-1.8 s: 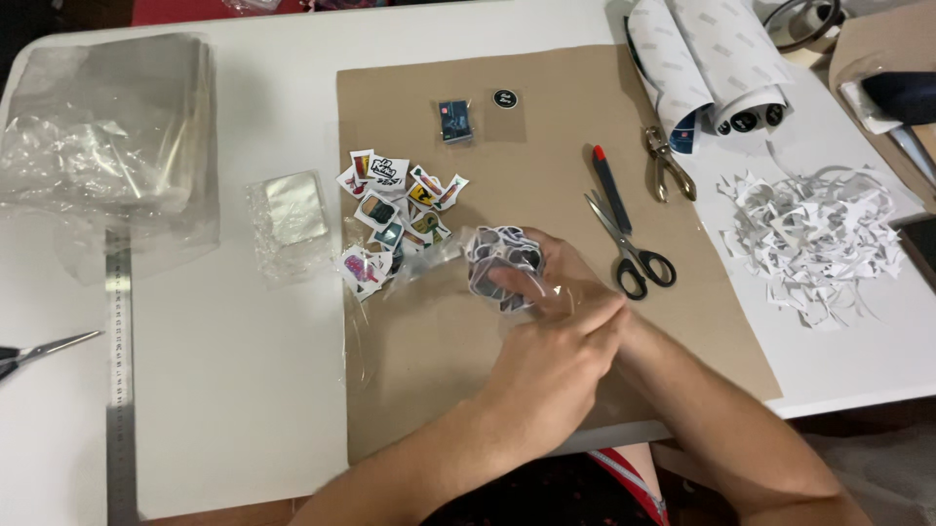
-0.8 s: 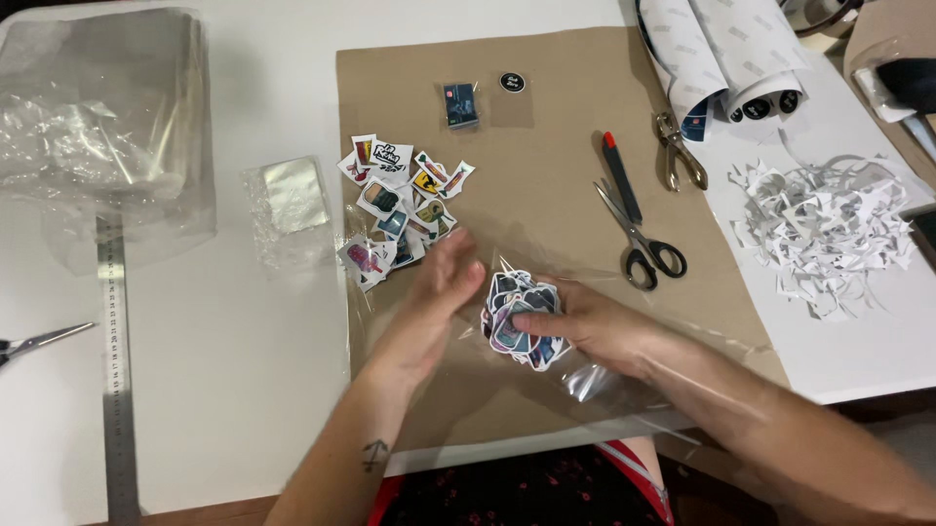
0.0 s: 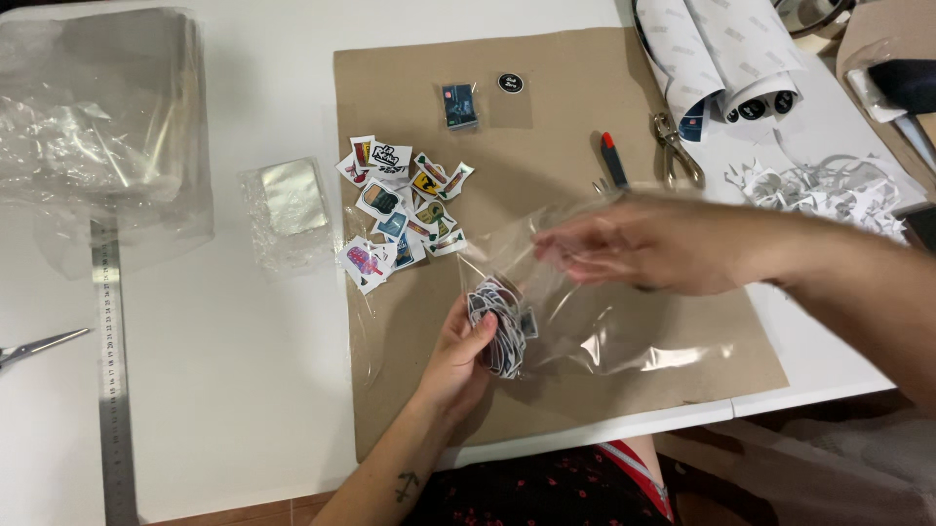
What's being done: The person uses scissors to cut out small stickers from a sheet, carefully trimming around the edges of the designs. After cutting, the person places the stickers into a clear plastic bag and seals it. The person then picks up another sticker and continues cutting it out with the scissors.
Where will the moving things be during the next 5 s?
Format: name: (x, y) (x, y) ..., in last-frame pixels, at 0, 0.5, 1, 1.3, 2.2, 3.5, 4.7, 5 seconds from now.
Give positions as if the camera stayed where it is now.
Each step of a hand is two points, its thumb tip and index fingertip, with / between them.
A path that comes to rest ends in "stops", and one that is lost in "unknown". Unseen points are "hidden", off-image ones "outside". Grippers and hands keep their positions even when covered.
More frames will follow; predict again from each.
bunch of trimmed stickers: (499, 327) (476, 312) (497, 163) (554, 106) stops
clear plastic bag: (585, 300) (547, 245) (578, 198) (569, 151) (564, 146) (571, 146) stops
large black-handled scissors: (638, 240) (638, 240) (638, 240) (638, 240) (651, 251) (684, 218) (611, 173) (609, 184)
black utility knife with red tip: (616, 169) (616, 169) (616, 169) (616, 169) (616, 169) (657, 208) (701, 229) (701, 229)
left hand: (495, 318)/(494, 293) (469, 312)/(465, 272) (516, 164)/(516, 141) (556, 116)/(570, 80) (480, 360)/(480, 321) (557, 235)/(565, 223) (515, 154)/(481, 113) (540, 288)/(552, 267)
right hand: (565, 268)/(532, 259) (615, 242)/(625, 104) (643, 258)/(768, 194) (567, 229)/(579, 193) (645, 271)/(662, 245) (694, 247)/(688, 239) (583, 185)/(599, 165) (579, 186)/(606, 157)

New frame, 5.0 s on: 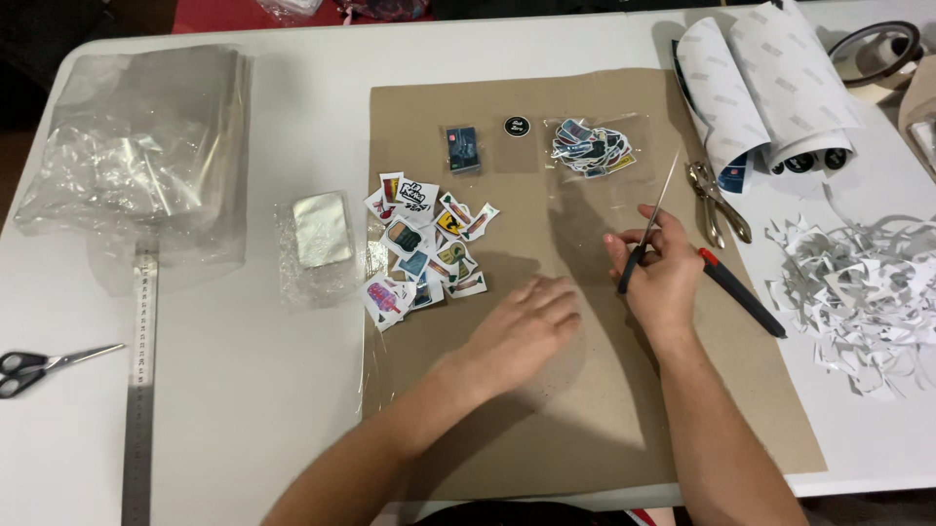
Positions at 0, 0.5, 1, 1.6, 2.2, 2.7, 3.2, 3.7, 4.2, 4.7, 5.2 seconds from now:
large black-handled scissors: (643, 241) (545, 302) (489, 266) (548, 336) (585, 373) (558, 466) (559, 454) (556, 445) (557, 445) (558, 462) (559, 463)
wrapped-candy design sticker: (467, 285) (469, 283) (466, 285) (473, 318) (519, 369) (534, 388) (549, 401) (547, 402) (544, 402) (554, 413) (555, 426)
left hand: (564, 340)/(577, 318) (466, 300)/(456, 295) (470, 315)/(455, 302) (491, 323)/(489, 324) (512, 381)/(517, 369) (523, 394)/(534, 394) (531, 410)/(533, 416) (530, 410)/(534, 414) (529, 410)/(531, 417) (534, 419)/(533, 426) (539, 433)/(534, 443)
right hand: (611, 239)/(642, 210) (513, 308)/(524, 289) (481, 283)/(486, 264) (498, 356)/(527, 334) (521, 384)/(556, 378) outside/(523, 474) (506, 471)/(519, 457) (508, 471)/(523, 444) (507, 469)/(530, 461) (534, 485)/(539, 489) (539, 493)/(545, 491)

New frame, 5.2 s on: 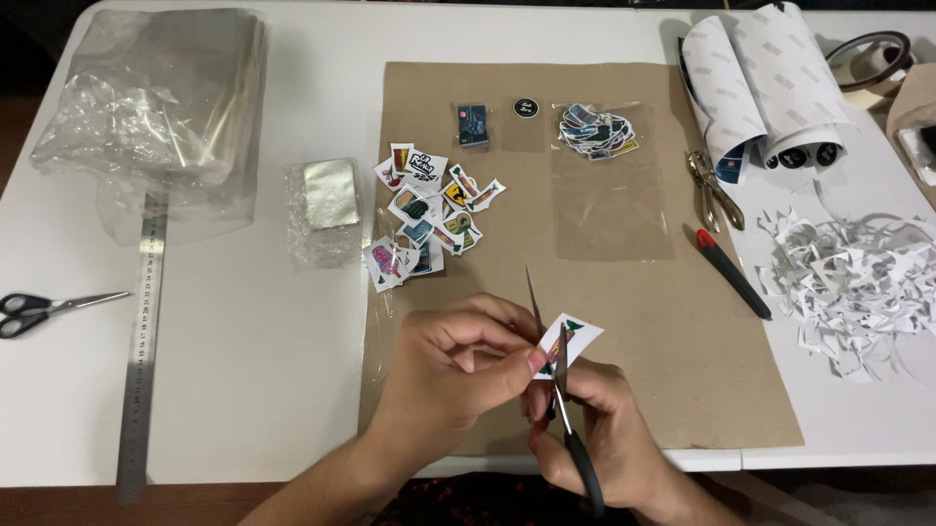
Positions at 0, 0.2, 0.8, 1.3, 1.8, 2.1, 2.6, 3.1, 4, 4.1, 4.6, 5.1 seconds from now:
wrapped-candy design sticker: (563, 345) (562, 346) (558, 347) (549, 346) (551, 345) (549, 352) (546, 355) (546, 364) (550, 371) (551, 372) (553, 376) (558, 376)
left hand: (545, 360)/(540, 370) (545, 361)/(539, 371) (544, 363)/(543, 366) (541, 361)/(541, 364) (547, 372)/(545, 348) (539, 346)/(537, 350) (538, 347)/(533, 351) (539, 354)/(536, 349) (544, 358)/(542, 361) (544, 358)/(541, 364) stops
right hand: (538, 431)/(545, 427) (537, 429)/(544, 428) (532, 423)/(541, 422) (526, 419)/(545, 419) (525, 419)/(550, 422) (529, 419)/(548, 422) (526, 421)/(547, 421) (527, 420)/(540, 422) (532, 417)/(538, 408) (533, 417)/(544, 414) (533, 419)/(547, 424) (538, 421)/(542, 422)

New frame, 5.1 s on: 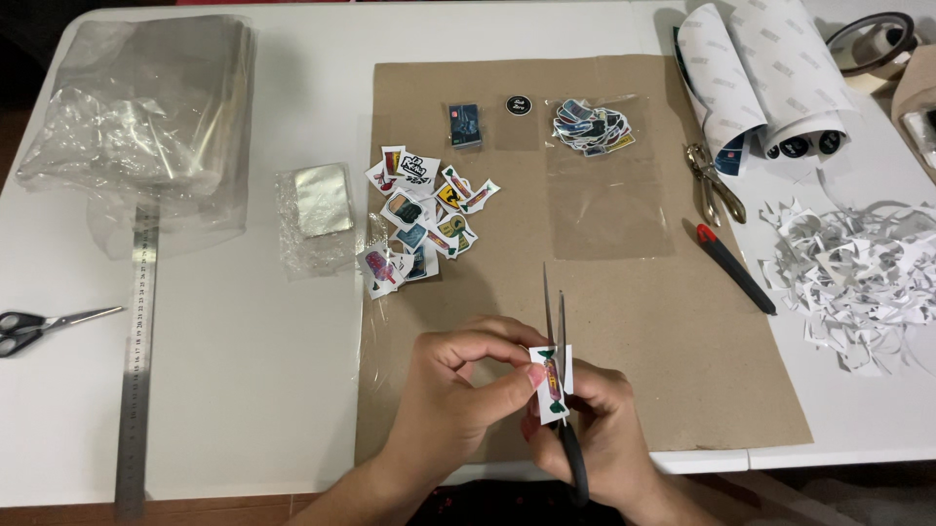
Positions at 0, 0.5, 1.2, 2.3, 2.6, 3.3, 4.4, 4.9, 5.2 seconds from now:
large black-handled scissors: (562, 400) (564, 398) (568, 401) (576, 369) (590, 357) (628, 339) (573, 402) stops
wrapped-candy design sticker: (553, 383) (557, 383) (556, 386) (524, 344) (524, 338) (525, 340) (535, 354) stops
left hand: (545, 369)/(541, 375) (551, 370)/(549, 373) (552, 372)/(550, 375) (526, 335)/(519, 336) (524, 341)/(521, 334) (537, 346)/(527, 314) (552, 351)/(548, 364) (553, 359)/(553, 372) (550, 360)/(551, 368)
right hand: (536, 427)/(539, 429) (528, 416)/(545, 416) (545, 425)/(554, 422) (545, 394)/(556, 397) (570, 379)/(579, 386) (614, 344)/(595, 308) (523, 428)/(546, 423) (533, 415)/(547, 419) (530, 413)/(545, 420)

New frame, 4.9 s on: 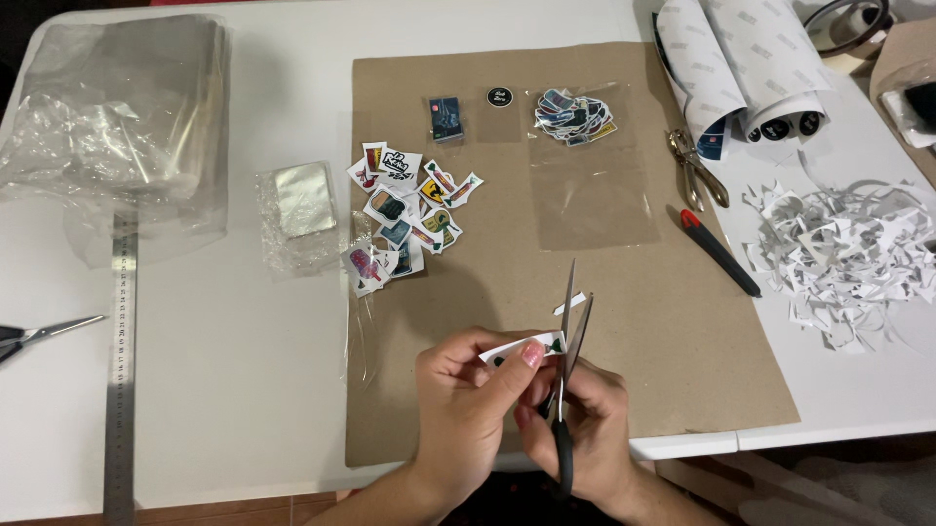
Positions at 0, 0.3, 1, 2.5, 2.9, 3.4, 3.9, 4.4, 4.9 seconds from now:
wrapped-candy design sticker: (522, 351) (520, 350) (515, 352) (528, 350) (529, 351) (529, 349) (529, 339) (557, 323) (555, 334)
left hand: (538, 348)/(540, 361) (536, 349)/(538, 357) (535, 352)/(532, 345) (549, 356)/(556, 344) (551, 358)/(557, 344) (548, 362)/(545, 365) (542, 361)/(537, 356) (559, 357)/(562, 355) (558, 367)/(555, 361)
right hand: (522, 405)/(536, 409) (518, 403)/(533, 409) (521, 418)/(534, 420) (527, 398)/(521, 382) (528, 397)/(546, 403) (539, 418)/(547, 417) (532, 426)/(550, 425) (532, 409)/(551, 413) (536, 414)/(552, 413)

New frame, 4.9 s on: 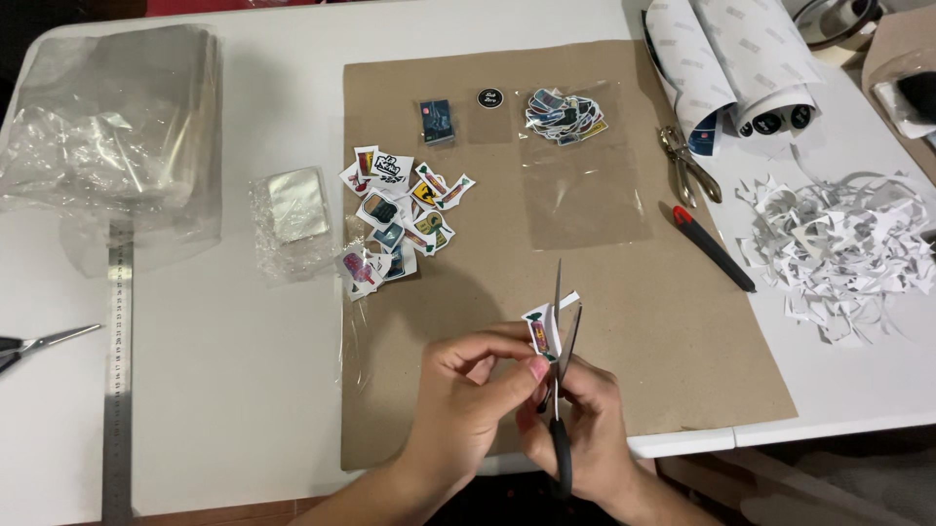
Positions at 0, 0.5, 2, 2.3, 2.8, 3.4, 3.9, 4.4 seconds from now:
wrapped-candy design sticker: (543, 333) (550, 342) (545, 351) (542, 350) (537, 346) (534, 346) (536, 358) (534, 368)
left hand: (547, 367)/(544, 361) (540, 373)/(538, 370) (537, 360)/(531, 366) (537, 359)/(532, 362) (538, 354)/(532, 366) (534, 342)/(533, 343) (537, 349)/(536, 359) (538, 358)/(526, 376)
right hand: (528, 414)/(543, 412) (529, 432)/(539, 428) (526, 434)/(534, 430) (523, 432)/(537, 429) (522, 426)/(534, 428) stops

